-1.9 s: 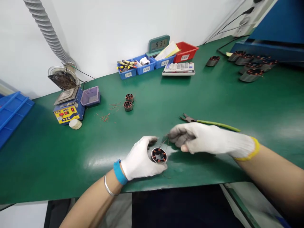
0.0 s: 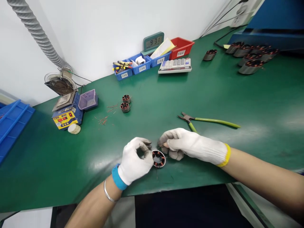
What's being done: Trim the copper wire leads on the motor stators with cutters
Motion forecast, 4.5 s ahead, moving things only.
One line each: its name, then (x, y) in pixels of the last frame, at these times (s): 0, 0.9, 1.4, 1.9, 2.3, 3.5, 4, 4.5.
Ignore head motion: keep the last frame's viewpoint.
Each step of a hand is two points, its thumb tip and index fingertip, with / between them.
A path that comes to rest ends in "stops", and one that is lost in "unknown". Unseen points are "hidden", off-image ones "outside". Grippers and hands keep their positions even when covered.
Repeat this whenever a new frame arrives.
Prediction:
motor stator with copper windings: (158, 159) (155, 158) (156, 155) (157, 153) (160, 156) (154, 169) (157, 178) (152, 156)
left hand: (148, 153)/(146, 154) (162, 168)/(155, 158) unknown
right hand: (164, 148)/(160, 145) (174, 149)/(172, 147) (173, 156)/(162, 148) (169, 149)/(165, 150) (176, 153)/(177, 159) (177, 157)/(170, 163) unknown

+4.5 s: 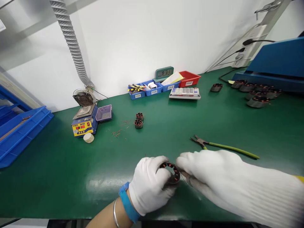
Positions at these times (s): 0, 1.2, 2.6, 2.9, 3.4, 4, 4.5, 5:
motor stator with copper windings: (170, 174) (169, 173) (174, 183) (165, 179) (167, 174) (169, 177) (159, 173) (160, 177)
left hand: (175, 182)/(174, 178) (170, 178)/(171, 175) (176, 192)/(170, 187) (164, 185)/(161, 179) (175, 178)/(171, 177) (171, 176)/(167, 180) (168, 189)/(158, 167) (166, 189)/(162, 169)
right hand: (193, 169)/(191, 174) (185, 173)/(182, 176) (208, 173)/(199, 152) (182, 186)/(172, 156) (181, 208)/(164, 166) (221, 200)/(205, 164) (181, 184)/(166, 162) (170, 157)/(162, 155)

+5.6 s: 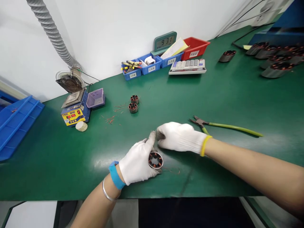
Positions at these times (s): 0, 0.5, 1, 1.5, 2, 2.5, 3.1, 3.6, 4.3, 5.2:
motor stator with copper windings: (155, 160) (156, 161) (157, 162) (158, 162) (158, 161) (159, 151) (164, 165) (161, 169) (160, 164) (155, 156)
left hand: (158, 168)/(156, 131) (161, 171)/(157, 133) (162, 171)/(160, 137) (163, 169)/(160, 137) (168, 175)/(161, 137) (163, 168)/(164, 147) (158, 150)/(164, 160) (157, 155)/(157, 160) unknown
right hand: (161, 142)/(162, 143) (181, 163)/(166, 163) (174, 161)/(161, 152) (172, 161)/(171, 163) (173, 160)/(168, 163) (174, 153)/(171, 159) (173, 158)/(176, 166) unknown

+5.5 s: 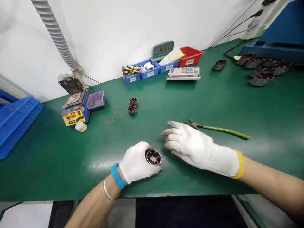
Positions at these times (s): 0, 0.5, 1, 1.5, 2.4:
motor stator with copper windings: (153, 157) (154, 159) (153, 158) (157, 152) (158, 151)
left hand: (159, 164)/(153, 154) (159, 166)/(151, 157) (155, 164)/(150, 157) (153, 157)/(152, 150) (148, 156)/(142, 164)
right hand: (172, 145)/(168, 149) (174, 150)/(173, 160) unknown

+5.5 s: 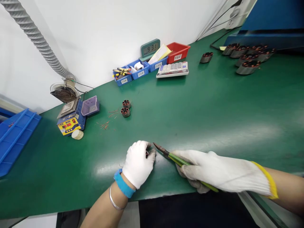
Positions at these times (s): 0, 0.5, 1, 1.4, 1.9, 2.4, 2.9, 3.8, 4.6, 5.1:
motor stator with copper windings: (149, 152) (135, 153) (140, 154) (144, 152) (145, 151) (140, 154) (162, 140) (243, 74) stops
green-handled cutters: (173, 158) (181, 152) (179, 163) (171, 167) (166, 163) (171, 151) (183, 133) stops
motor stator with copper windings: (125, 112) (125, 112) (125, 112) (125, 112) (125, 112) (125, 112) (125, 112) (125, 112) (149, 150) (152, 157)
left hand: (149, 150)/(150, 149) (124, 139)/(113, 129) (140, 150)/(143, 151) (141, 149)/(145, 151) (142, 148)/(145, 150) (126, 137)/(126, 133) (120, 131)/(119, 129) (130, 120)/(113, 114) (151, 150)/(147, 151) (140, 152)/(140, 132)
right hand: (180, 173)/(170, 163) (189, 166)/(183, 161) (187, 180)/(176, 175) (174, 184)/(168, 178) (164, 177)/(162, 172) (171, 160)/(168, 148) (161, 145)/(160, 134) (172, 118)/(173, 107) (155, 159)/(151, 146) (160, 169)/(148, 149)

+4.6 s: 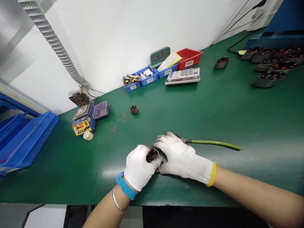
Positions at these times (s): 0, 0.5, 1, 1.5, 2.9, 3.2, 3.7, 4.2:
motor stator with copper windings: (153, 156) (156, 164) (158, 159) (153, 157) (152, 155) (151, 156) (153, 157) (154, 155)
left hand: (156, 156)/(151, 157) (144, 157)/(145, 138) (165, 167)/(154, 134) (167, 168)/(156, 149) (164, 162)/(151, 134) (151, 155)/(145, 132) (147, 159)/(147, 139) (158, 158)/(157, 149)
right hand: (159, 166)/(157, 153) (165, 176)/(153, 156) (174, 152)/(174, 155) (183, 146)/(182, 139) (167, 156)/(172, 160) (165, 157)/(159, 149) (164, 156)/(164, 155) (165, 152)/(162, 153)

